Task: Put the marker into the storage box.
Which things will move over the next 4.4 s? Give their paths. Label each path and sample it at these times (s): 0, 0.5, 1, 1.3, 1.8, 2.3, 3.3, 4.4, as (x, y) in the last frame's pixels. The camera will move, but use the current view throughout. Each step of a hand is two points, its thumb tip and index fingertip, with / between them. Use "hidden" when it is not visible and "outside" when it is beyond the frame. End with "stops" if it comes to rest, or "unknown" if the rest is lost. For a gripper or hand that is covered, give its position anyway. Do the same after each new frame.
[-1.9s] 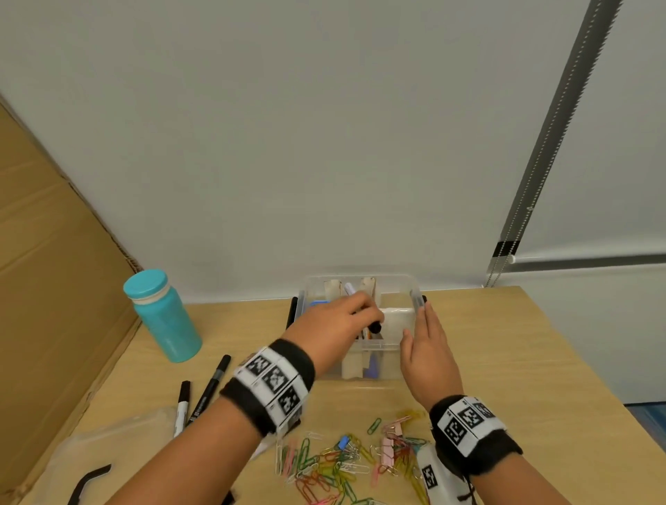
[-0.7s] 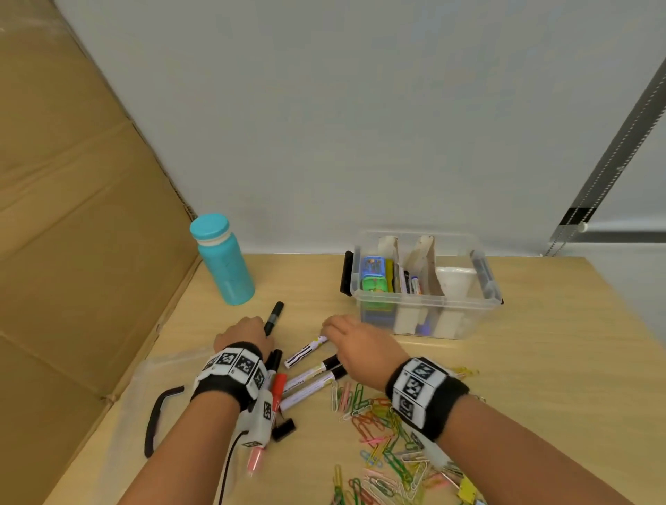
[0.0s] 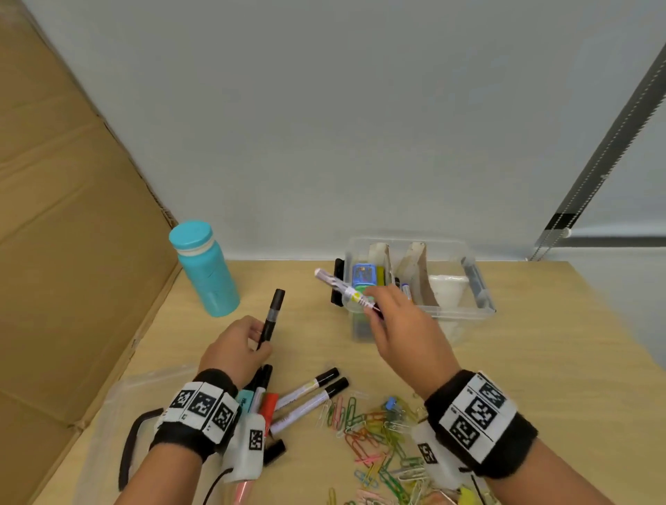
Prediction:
black marker: (271, 319) (312, 319) (403, 286) (415, 289) (408, 278) (396, 257) hidden (407, 289)
pair of white markers with black caps: (309, 399) (309, 399) (309, 399) (309, 399) (309, 399) (309, 399) (309, 399) (297, 410)
teal and white markers with black caps: (250, 396) (250, 396) (250, 396) (250, 396) (250, 396) (250, 396) (250, 396) (243, 419)
left hand: (269, 343)/(267, 334) (307, 341)/(307, 328) (378, 272)/(393, 259) (389, 261)/(412, 254) (333, 320)/(346, 310) (364, 310)/(366, 277) (368, 318)/(370, 285) (272, 380)/(240, 355)
right hand: (361, 313)/(362, 304) (406, 273)/(413, 267) (464, 303)/(486, 282) (464, 304)/(486, 284) (466, 305)/(482, 284) (391, 271)/(388, 279) (390, 282)/(393, 286) (321, 397)/(310, 379)

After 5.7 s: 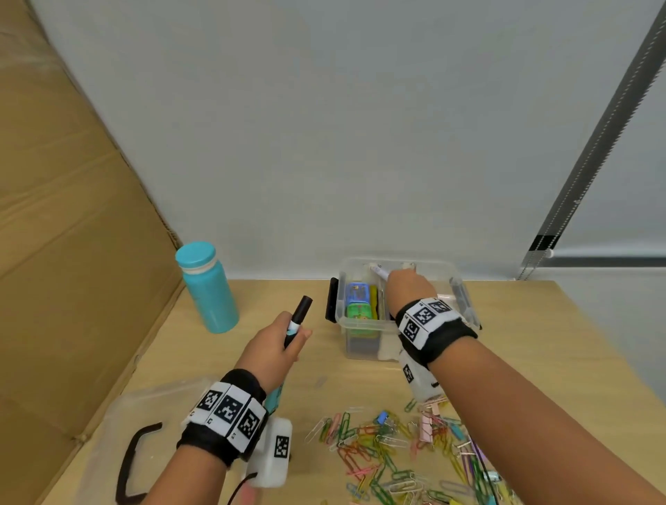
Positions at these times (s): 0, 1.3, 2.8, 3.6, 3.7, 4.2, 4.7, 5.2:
pair of white markers with black caps: (381, 273) (392, 305) hidden hidden hidden hidden hidden hidden
teal and white markers with black caps: (286, 349) (328, 330) (396, 295) (386, 306) stops
red marker: (254, 455) (254, 455) (254, 455) (254, 455) (254, 455) (251, 459) (266, 468) (411, 273)
slim white marker with black cap: (239, 376) (239, 376) (239, 376) (239, 376) (239, 376) (233, 415) (248, 397) (283, 359)
left hand: (309, 326)/(299, 334) (338, 298)/(336, 301) (382, 307)/(406, 291) (301, 324)/(318, 315) (268, 350)/(282, 340) (240, 403)/(229, 410) (251, 398)/(249, 397) (283, 363)/(285, 360)
right hand: (403, 293)/(373, 262) (331, 365)/(332, 340) (453, 316)/(465, 296) (456, 323)/(468, 293) (441, 326)/(450, 286) (274, 449)/(261, 445) (283, 447)/(271, 443) (424, 287)/(418, 271)

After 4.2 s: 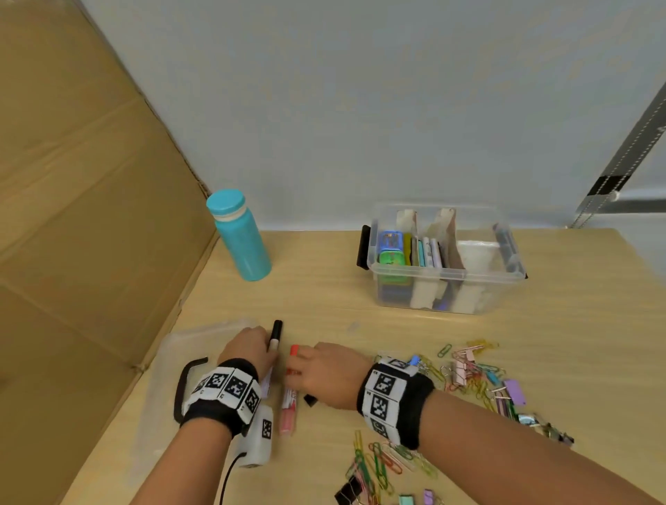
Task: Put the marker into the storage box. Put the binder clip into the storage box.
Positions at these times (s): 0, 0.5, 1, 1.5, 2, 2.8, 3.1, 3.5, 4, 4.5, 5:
red marker: (289, 392) (303, 398) (456, 210) (468, 231) (483, 257) stops
slim white marker with black cap: (271, 352) (284, 336) (317, 300) (336, 298) (408, 268) (458, 248) (468, 257) stops
black binder clip: (310, 400) (310, 400) (310, 400) (310, 400) (310, 400) (310, 400) (316, 398) (324, 395) (323, 382) (371, 327) (406, 349)
pink binder clips: (461, 372) (461, 372) (461, 372) (461, 372) (461, 372) (461, 372) (461, 372) (461, 372) (455, 374) (493, 351) (477, 354)
left hand: (277, 343)/(266, 349) (287, 339)/(285, 338) (316, 307)/(317, 304) (333, 311)/(337, 306) (386, 279)/(395, 265) (424, 242)/(451, 234) (390, 276)/(400, 272) (341, 400)/(336, 367) (323, 386)/(329, 371) (365, 327)/(383, 324) (419, 356)/(418, 342)
right hand: (310, 383)/(298, 380) (319, 382)/(307, 378) (465, 230)/(460, 213) (437, 244)/(438, 246) (493, 263)/(508, 234) (494, 266)/(513, 243) (494, 267)/(511, 244) (450, 327)/(459, 316) (452, 374)/(447, 360) (493, 353)/(488, 337) (485, 358)/(480, 356)

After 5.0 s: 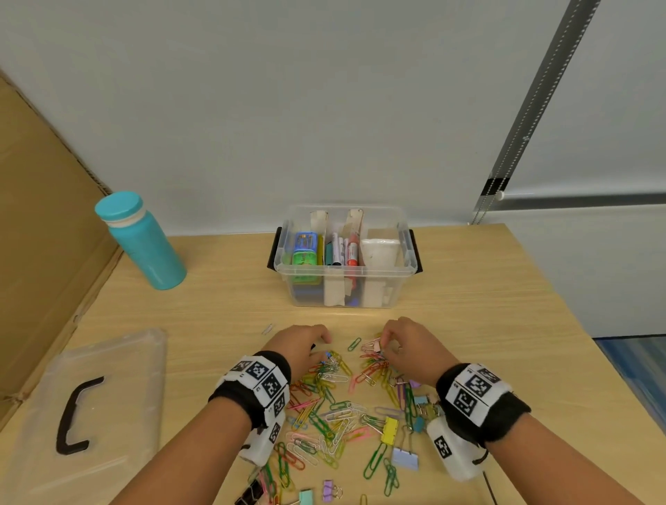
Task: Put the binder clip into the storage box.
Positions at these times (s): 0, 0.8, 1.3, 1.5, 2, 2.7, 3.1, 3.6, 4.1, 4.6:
black binder clip: (312, 346) (307, 347) (298, 344) (289, 342) hidden hidden hidden hidden hidden hidden
pink binder clips: (379, 345) (389, 322) hidden hidden hidden hidden hidden hidden hidden hidden
small blue binder clip: (327, 356) (321, 346) (313, 333) (305, 329) (349, 224) hidden hidden hidden hidden hidden
purple binder clip: (412, 376) (412, 376) (412, 376) (412, 376) (412, 376) (412, 376) (412, 376) (411, 382) (448, 372) hidden
bright yellow binder clip: (389, 431) (389, 431) (389, 431) (389, 431) (389, 431) (389, 431) (389, 431) (389, 431) (392, 406) hidden
left hand: (327, 352)/(328, 338) (325, 346)/(325, 335) (315, 336)/(313, 331) (309, 334)/(309, 326) (352, 226)/(345, 222) (349, 233)/(355, 225) (343, 354)/(349, 340) (400, 439)/(402, 414) (402, 419)/(405, 392) (415, 455)/(419, 442)
right hand: (386, 347)/(382, 346) (388, 320)/(387, 328) (381, 219)/(382, 212) (398, 228)/(399, 211) (381, 253)/(389, 227) (369, 260)/(376, 232) (416, 324)/(405, 310) (415, 382)/(400, 368) (447, 371)/(441, 365) (441, 421)/(449, 405)

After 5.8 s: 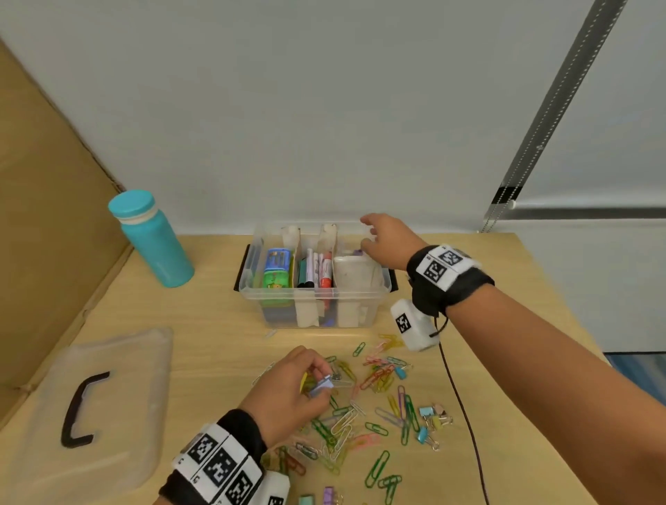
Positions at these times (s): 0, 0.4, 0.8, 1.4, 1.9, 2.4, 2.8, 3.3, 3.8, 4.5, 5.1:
pale blue binder clip: (323, 385) (336, 282) hidden hidden hidden hidden hidden hidden hidden hidden hidden
black binder clip: (247, 504) (247, 504) (247, 504) (247, 504) (247, 504) (247, 494) (251, 489) hidden hidden hidden hidden
small purple binder clip: (329, 495) (329, 495) (329, 495) (329, 495) (329, 495) (329, 492) (339, 475) hidden hidden (406, 258) hidden
mint green binder clip: (306, 500) (306, 500) (306, 500) (306, 500) (306, 500) (306, 500) (306, 500) outside outside (385, 256) hidden
pale yellow binder clip: hidden hidden hidden hidden outside outside outside outside outside (302, 323) (306, 313)
left hand: (328, 391)/(331, 379) (347, 286)/(346, 272) (363, 243)/(364, 234) (368, 240)/(377, 227) (292, 463)/(292, 444) outside/(274, 487) (261, 475)/(287, 468) outside outside (306, 338)/(299, 315) (313, 327)/(301, 305)
right hand: (363, 240)/(362, 218) (373, 289)/(381, 256) (371, 295)/(383, 256) (370, 299)/(386, 257) (328, 480)/(332, 456) (324, 501)/(321, 497) (334, 485)/(320, 477) (312, 503)/(314, 504) outside (366, 264)/(385, 250) (373, 245)/(366, 233)

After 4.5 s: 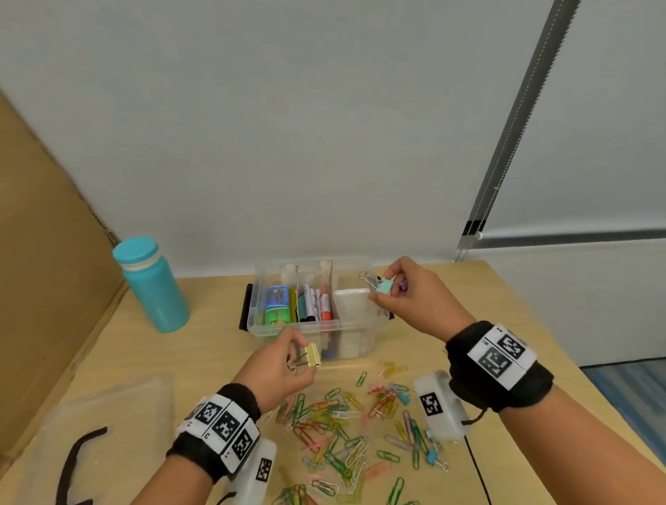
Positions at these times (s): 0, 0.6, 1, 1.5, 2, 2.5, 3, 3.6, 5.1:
pale yellow binder clip: (311, 355) (314, 344) (349, 279) hidden hidden hidden hidden hidden hidden
left hand: (316, 369)/(308, 347) (322, 357)/(310, 337) (349, 289)/(338, 268) (346, 283)/(345, 257) (357, 290)/(364, 281) (423, 445)/(438, 440) (426, 454)/(429, 440) (402, 380)/(401, 382) (352, 280)/(337, 265)
right hand: (370, 293)/(384, 280) (369, 277)/(361, 266) (381, 306)/(377, 285) (378, 307)/(377, 283) (413, 326)/(407, 301) (442, 442)/(423, 415) (443, 432)/(432, 417) (445, 430)/(438, 418) (455, 416)/(451, 412)

